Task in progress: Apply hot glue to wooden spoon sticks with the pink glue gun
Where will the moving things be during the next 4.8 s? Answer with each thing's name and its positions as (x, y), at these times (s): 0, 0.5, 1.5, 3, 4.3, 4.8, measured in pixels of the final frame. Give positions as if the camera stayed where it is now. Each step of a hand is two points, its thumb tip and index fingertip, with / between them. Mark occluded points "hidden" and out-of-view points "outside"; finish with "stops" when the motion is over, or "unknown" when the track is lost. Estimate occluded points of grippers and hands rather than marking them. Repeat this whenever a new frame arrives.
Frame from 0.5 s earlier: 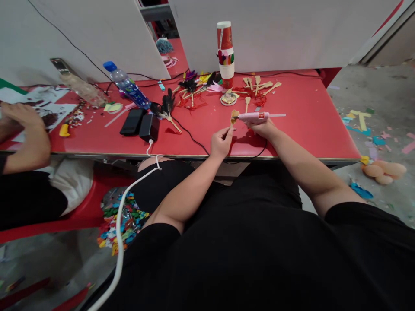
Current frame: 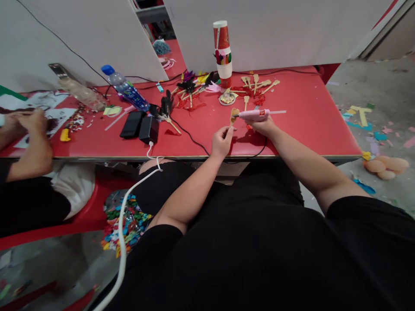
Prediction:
left hand: (234, 124)/(236, 131) (233, 124)/(235, 138) (232, 125)/(230, 140) stops

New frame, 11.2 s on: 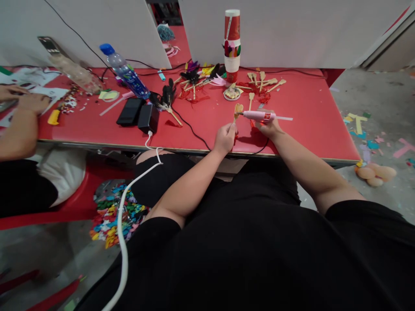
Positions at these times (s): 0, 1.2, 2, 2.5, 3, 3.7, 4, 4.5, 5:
right hand: (251, 124)/(255, 121) (254, 126)/(257, 122) (254, 122)/(253, 117) (251, 124)/(247, 118) (251, 117)/(252, 113) (246, 120)/(245, 118) (245, 119)/(246, 119) (245, 116)/(248, 116) (245, 115)/(246, 116)

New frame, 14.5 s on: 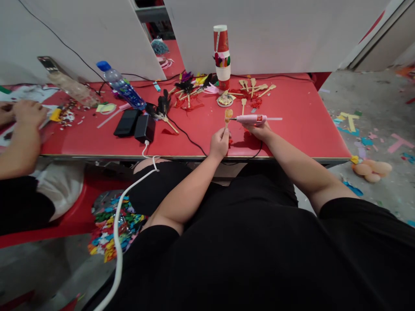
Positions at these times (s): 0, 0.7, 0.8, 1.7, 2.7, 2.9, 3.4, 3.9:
wooden spoon stick with red ribbon: (227, 122) (228, 122) (228, 123) (227, 139) (220, 128) (222, 126) stops
left hand: (228, 129)/(229, 139) (228, 130)/(230, 139) (228, 130)/(230, 139) (206, 175)/(210, 176) (219, 135)/(216, 136) (222, 131)/(219, 133) (224, 132)/(228, 136) (223, 133)/(228, 134)
right hand: (238, 125)/(237, 121) (236, 125)/(236, 122) (237, 125)/(237, 122) (242, 117)/(241, 115) (240, 127)/(240, 124) (242, 126)/(244, 126) (236, 129)/(234, 126) (238, 126)/(241, 125)

